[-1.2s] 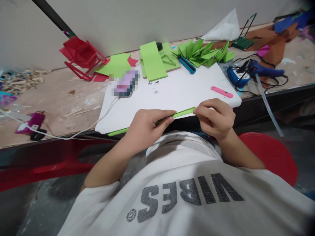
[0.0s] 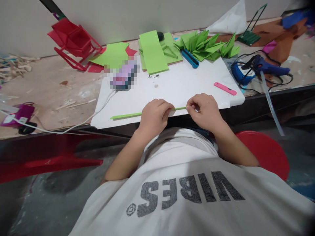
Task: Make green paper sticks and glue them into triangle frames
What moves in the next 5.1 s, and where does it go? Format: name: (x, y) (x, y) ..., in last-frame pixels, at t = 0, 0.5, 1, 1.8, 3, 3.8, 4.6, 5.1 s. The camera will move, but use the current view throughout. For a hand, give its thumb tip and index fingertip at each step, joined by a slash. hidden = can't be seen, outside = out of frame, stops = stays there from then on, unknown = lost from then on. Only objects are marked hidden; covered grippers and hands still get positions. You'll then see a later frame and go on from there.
long green folded paper strip: (139, 114) (142, 112) (146, 115) (171, 117) (149, 101) (151, 102) (150, 100) (154, 102)
left hand: (167, 108)/(173, 110) (169, 109)/(176, 111) (178, 114)/(179, 116) (165, 122)/(166, 114) (168, 76)/(166, 79) (166, 73)/(165, 75) (160, 53)/(154, 63) (166, 67)/(164, 71)
right hand: (189, 107)/(188, 109) (190, 106)/(189, 109) (191, 110)/(191, 113) (190, 110)/(191, 113) (167, 78)/(173, 71) (165, 63)/(172, 60) (165, 63)/(170, 62) (162, 64)/(170, 62)

